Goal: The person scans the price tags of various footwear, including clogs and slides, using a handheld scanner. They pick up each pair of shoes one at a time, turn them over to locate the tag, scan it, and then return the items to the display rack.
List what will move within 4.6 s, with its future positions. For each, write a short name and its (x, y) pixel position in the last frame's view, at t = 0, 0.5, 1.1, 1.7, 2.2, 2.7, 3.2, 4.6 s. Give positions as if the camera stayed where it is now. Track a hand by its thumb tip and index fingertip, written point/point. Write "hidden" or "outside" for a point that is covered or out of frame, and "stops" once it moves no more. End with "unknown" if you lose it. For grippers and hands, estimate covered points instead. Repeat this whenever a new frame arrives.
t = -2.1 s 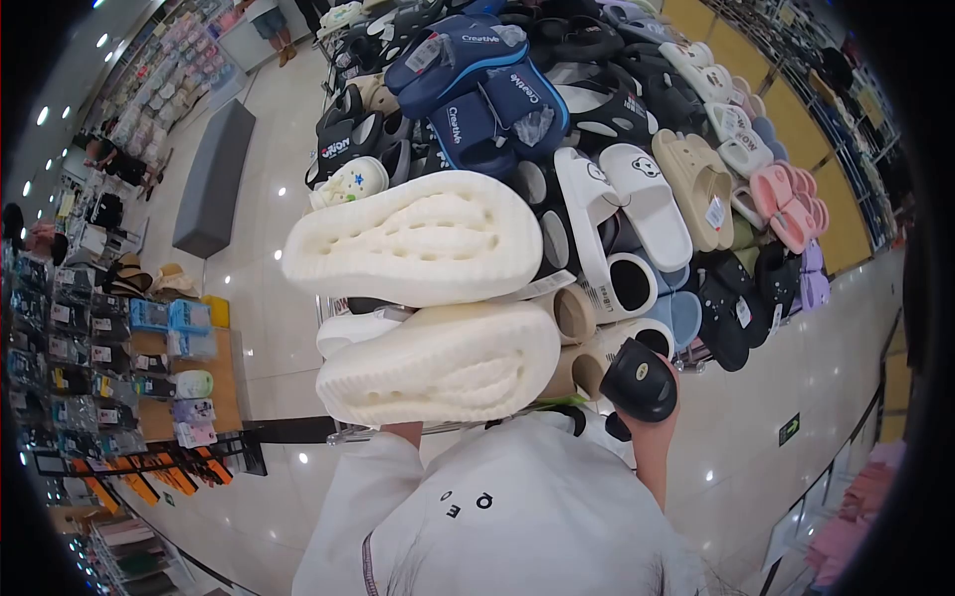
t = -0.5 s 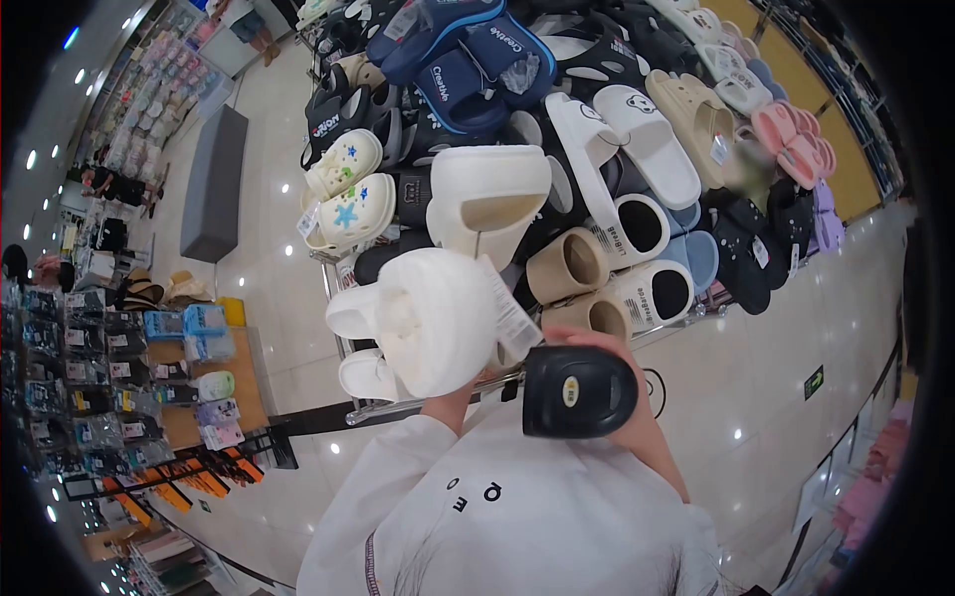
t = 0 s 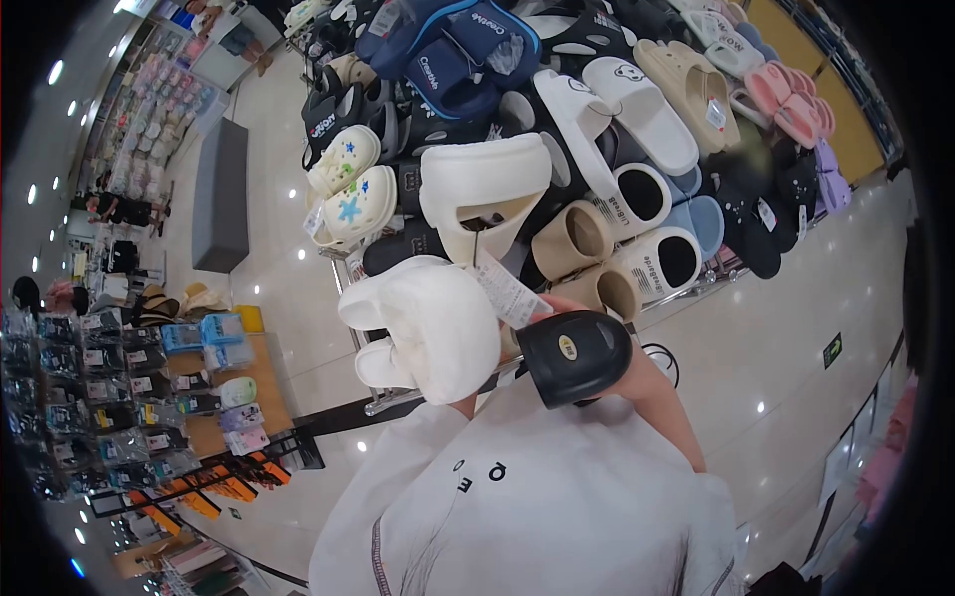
black handheld barcode scanner: (575, 356) (548, 403) (491, 484) (479, 412) (548, 375) (574, 342) (623, 321) (637, 296)
pair of plain cream slides: (457, 264) (444, 275) (392, 261) (438, 231) (454, 204) (508, 213) (525, 219) (517, 212)
left hand: (471, 284)/(482, 268) (454, 298)/(466, 287) (451, 249)/(442, 259) (479, 238)/(472, 239) (464, 253)/(477, 242) (496, 267)/(511, 286) (523, 254)/(534, 276) (549, 258)/(539, 261)
right hand: (564, 407)/(546, 302) (557, 406)/(545, 336) (518, 488)/(467, 445) (509, 417)/(481, 373) (564, 369)/(552, 325) (574, 355)/(583, 287) (609, 349)/(640, 275) (650, 316)/(652, 266)

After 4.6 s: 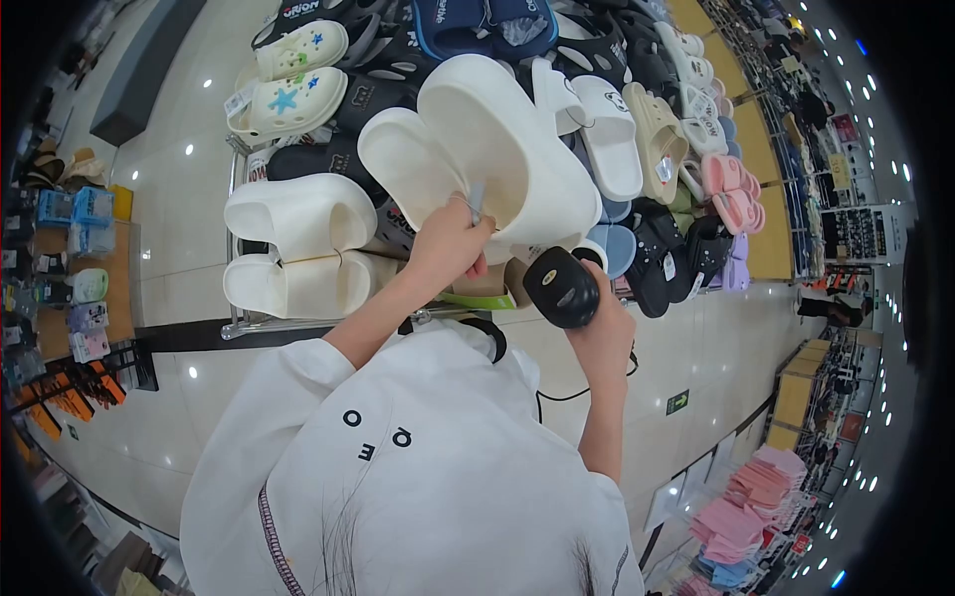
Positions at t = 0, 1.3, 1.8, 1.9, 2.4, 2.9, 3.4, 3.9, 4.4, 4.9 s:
black handheld barcode scanner: (561, 288) (590, 361) (552, 361) (548, 367) (581, 360) (672, 346) (698, 303) (698, 305) (690, 340) (707, 315)
pair of plain cream slides: (477, 167) (414, 206) (430, 205) (436, 206) (488, 216) stops
pair of white bear-print slides: (595, 124) (595, 124) (595, 124) (595, 124) (595, 124) (576, 123) (656, 142) (671, 167) (642, 158) (647, 165)
left hand: (491, 222)/(475, 222) (402, 187)/(414, 193) (417, 220)/(440, 213) (442, 235)/(465, 225) (596, 173)/(591, 159) (586, 110)/(563, 103) (641, 132)/(661, 136) (645, 157)/(675, 157) (625, 152)/(647, 152) (628, 152)/(642, 159)
right hand: (565, 311)/(586, 267) (575, 377)/(612, 352) (537, 373)/(576, 351) (533, 377)/(574, 356) (568, 372)/(601, 351) (663, 358)/(686, 334) (684, 318)/(705, 292) (687, 320)/(687, 276) (689, 344)/(700, 305) (700, 331)/(717, 292)

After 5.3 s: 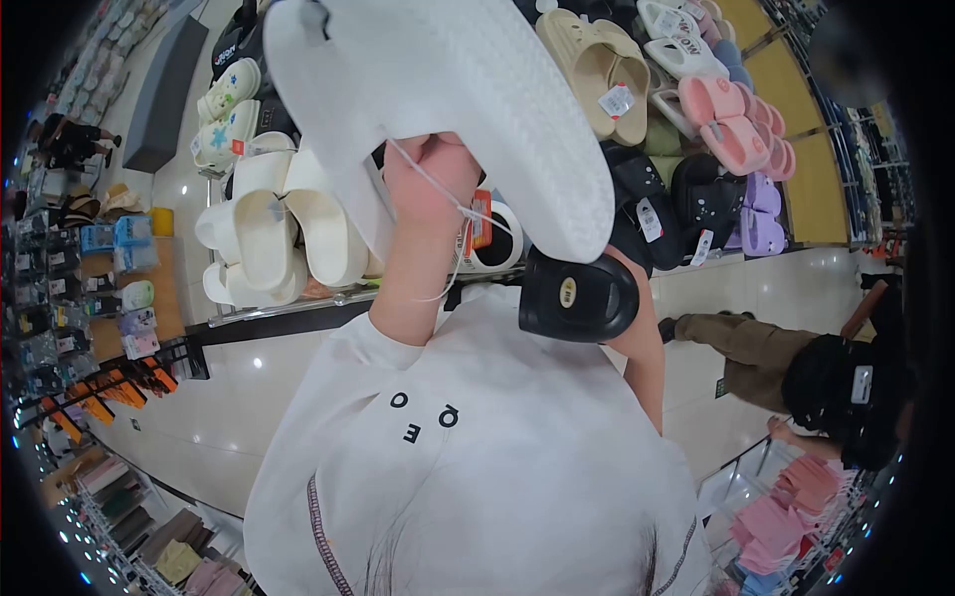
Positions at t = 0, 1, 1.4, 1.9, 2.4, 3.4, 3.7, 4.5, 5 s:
black handheld barcode scanner: (576, 295) (535, 275) (603, 285) (596, 283) (597, 289) (742, 248) (753, 227) (777, 204) (759, 224)
pair of white bear-print slides: (425, 112) (358, 86) (417, 74) (468, 82) (470, 76) (494, 70) stops
pair of beige slides: (595, 76) (595, 76) (595, 76) (595, 76) (595, 76) (604, 68) (641, 53) (685, 83) (631, 79)
left hand: (420, 105)/(428, 104) (317, 124)/(322, 121) (417, 65)/(408, 61) (485, 67)/(468, 54) (482, 64)/(456, 51) (604, 59)/(588, 60) (638, 35)/(635, 30) (685, 54)/(706, 40) (638, 66)/(654, 52)
right hand: (571, 312)/(583, 241) (534, 304)/(544, 238) (581, 309)/(609, 269) (576, 305)/(604, 272) (578, 307)/(605, 278) (735, 266)/(743, 242) (747, 243)/(753, 214) (773, 223)/(781, 178) (754, 239)/(766, 192)

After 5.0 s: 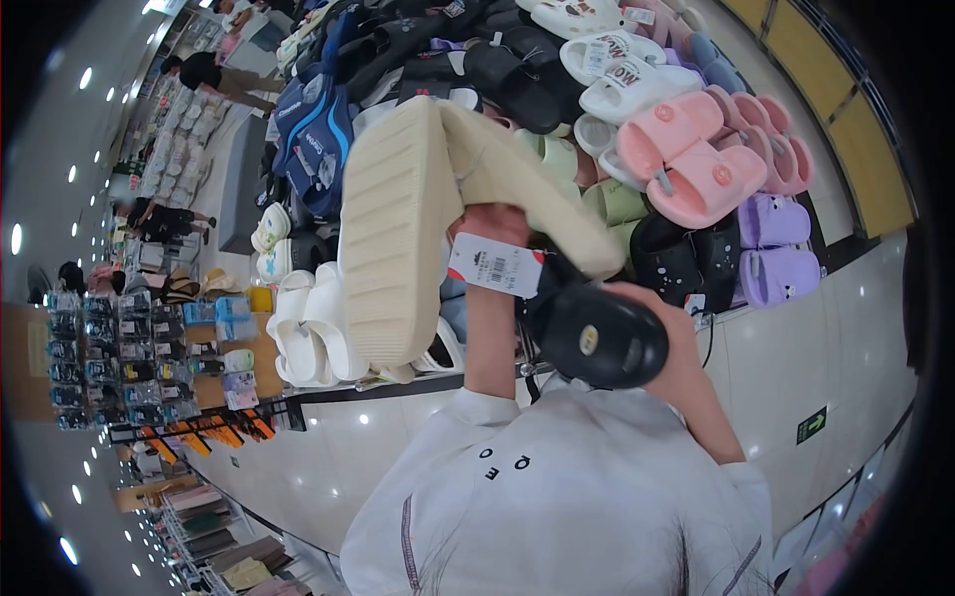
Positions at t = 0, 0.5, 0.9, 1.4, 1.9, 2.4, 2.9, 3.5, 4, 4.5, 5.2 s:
black handheld barcode scanner: (603, 337) (697, 374) (702, 389) (729, 374) (826, 287) (824, 260) (824, 257) (836, 263) (813, 262) (798, 240) (831, 275)
pair of beige slides: (448, 216) (519, 144) (536, 150) stops
pair of pink slides with round emblems: (691, 158) (691, 158) (691, 158) (691, 158) (693, 162) (700, 141) (670, 199) (698, 235) (690, 216) (698, 211) (654, 143)
left hand: (452, 198)/(472, 166) (509, 140)/(499, 153) (541, 144)/(522, 146) (677, 143)/(670, 128) (684, 155)/(674, 144) (693, 154)/(692, 137) (689, 183)/(682, 163) (741, 251)/(736, 227) (741, 225)/(735, 200) (743, 214)/(735, 187) (658, 140)/(661, 114)
right hand: (602, 355)/(613, 291) (685, 387)/(712, 352) (689, 402)/(719, 374) (719, 386)/(742, 356) (819, 303)/(829, 274) (820, 278)/(825, 247) (818, 278)/(821, 241) (827, 284)/(830, 241) (810, 279)/(812, 232) (793, 259)/(808, 211) (822, 287)/(838, 260)

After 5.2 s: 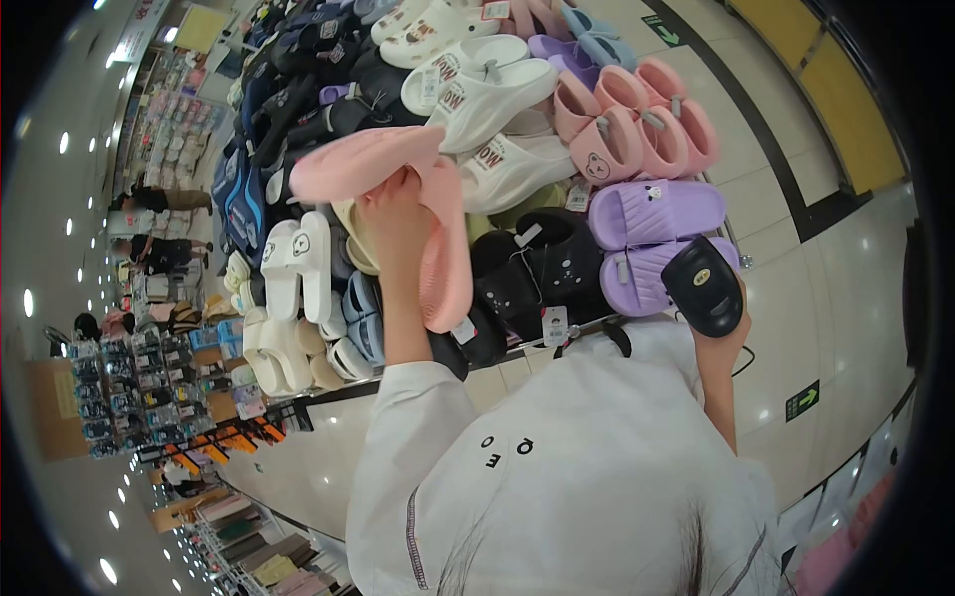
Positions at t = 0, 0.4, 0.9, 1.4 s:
pair of pink slides with round emblems: (406, 201) (475, 142) (496, 154) (495, 153)
left hand: (415, 194)/(418, 164) (449, 151)/(447, 144) (479, 156)/(473, 153) (497, 160)/(490, 143)

